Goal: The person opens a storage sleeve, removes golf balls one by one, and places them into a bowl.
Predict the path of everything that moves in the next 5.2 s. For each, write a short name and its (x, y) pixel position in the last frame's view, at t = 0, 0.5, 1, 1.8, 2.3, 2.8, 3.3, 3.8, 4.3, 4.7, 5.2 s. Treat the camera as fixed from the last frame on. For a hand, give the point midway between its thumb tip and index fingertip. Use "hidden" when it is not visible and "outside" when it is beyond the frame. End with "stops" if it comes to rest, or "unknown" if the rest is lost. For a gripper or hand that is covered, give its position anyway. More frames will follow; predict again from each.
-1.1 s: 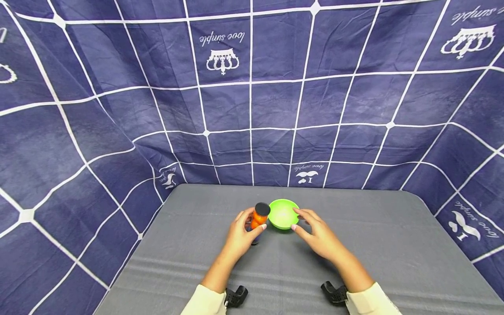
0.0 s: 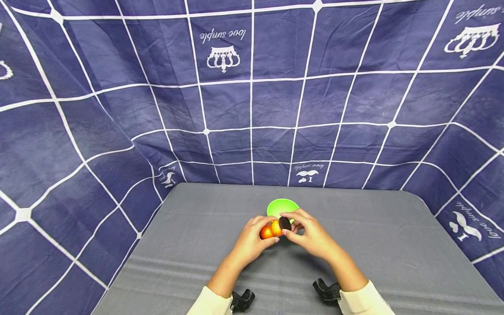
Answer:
clear plastic storage sleeve: (269, 230) (270, 233) (271, 234) (270, 232) (269, 229) (263, 225) (259, 223) stops
black round cap: (285, 224) (287, 228) (288, 229) (286, 226) (289, 221) (300, 218) (311, 219) (312, 226) stops
orange golf ball: (276, 227) (278, 231) (279, 232) (277, 229) (275, 225) (266, 217) (258, 214) stops
orange golf ball: (266, 232) (268, 235) (269, 236) (267, 234) (265, 231) (261, 226) (259, 223) stops
left hand: (276, 233) (278, 237) (279, 238) (276, 235) (274, 231) (265, 222) (258, 218) (258, 221) stops
right hand: (279, 227) (282, 232) (283, 234) (281, 230) (285, 224) (296, 221) (306, 221) (309, 228) (306, 231) (306, 230) (306, 227)

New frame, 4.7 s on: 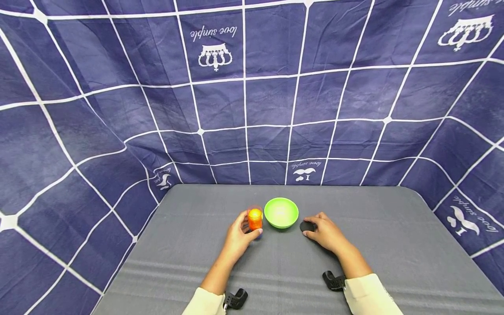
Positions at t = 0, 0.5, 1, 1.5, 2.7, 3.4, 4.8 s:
orange golf ball: (255, 215) (254, 215) (249, 209) (254, 207) (274, 222) (275, 223) (282, 224)
orange golf ball: (255, 224) (254, 224) (250, 219) (251, 218) (263, 226) (262, 218) (269, 224)
left hand: (255, 224) (255, 224) (248, 216) (251, 216) (269, 226) stops
right hand: (303, 229) (304, 226) (309, 215) (303, 209) (284, 222) (282, 225) (281, 227)

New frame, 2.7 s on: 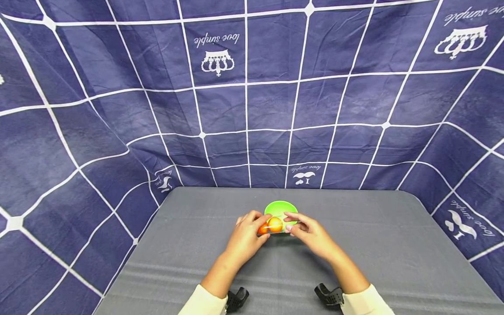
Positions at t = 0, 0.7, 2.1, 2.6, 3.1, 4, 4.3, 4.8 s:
clear plastic storage sleeve: (265, 227) (264, 224) (262, 225) (262, 225) (260, 226) (255, 223) stops
orange golf ball: (275, 225) (276, 225) (283, 226) (282, 224) (283, 223) (283, 214) stops
orange golf ball: (264, 228) (262, 221) (269, 227) (265, 227) (260, 227) (254, 223) stops
left hand: (269, 229) (267, 227) (266, 227) (267, 229) (266, 229) (258, 223) stops
right hand: (284, 224) (282, 228) (281, 230) (282, 228) (282, 225) (281, 217) (280, 216) (277, 217)

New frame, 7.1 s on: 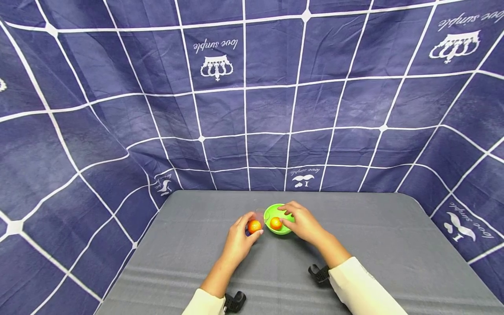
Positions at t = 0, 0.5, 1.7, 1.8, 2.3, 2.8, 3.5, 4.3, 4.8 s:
orange golf ball: (254, 227) (255, 225) (255, 218) (255, 219) (258, 219) (278, 226) (278, 225) (283, 219) (285, 221)
blue golf ball: (247, 230) (248, 230) hidden hidden hidden (263, 221) (263, 224) hidden hidden
right hand: (277, 218) (280, 217) (275, 226) (275, 226) (276, 227) (276, 228) (276, 228) (281, 222) (283, 223)

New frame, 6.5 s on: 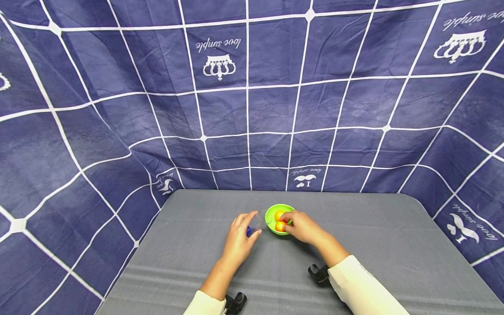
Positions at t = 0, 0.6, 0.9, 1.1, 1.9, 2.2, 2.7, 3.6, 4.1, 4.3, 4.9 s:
blue golf ball: (249, 231) (249, 231) (249, 230) (249, 230) hidden hidden hidden (259, 217) (277, 225) stops

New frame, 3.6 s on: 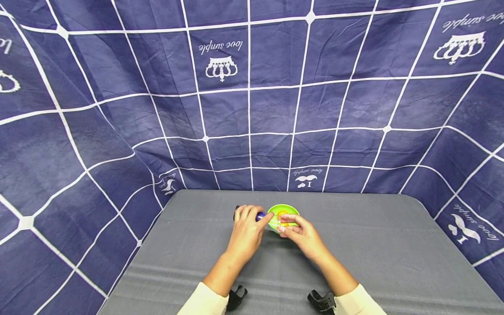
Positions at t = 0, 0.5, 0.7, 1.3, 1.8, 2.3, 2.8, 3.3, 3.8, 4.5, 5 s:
blue golf ball: (261, 216) (278, 224) (278, 224) (280, 223) (282, 219) (287, 214) (290, 213) (291, 217) (292, 219) (290, 222) (288, 224)
left hand: (264, 223) (264, 223) (264, 223) (264, 224) (265, 223) (262, 220) (256, 217) stops
right hand: (279, 226) (278, 227) (278, 227) (280, 225) (283, 222) (286, 216) (288, 215) (288, 220) (288, 222) (287, 225) (285, 226)

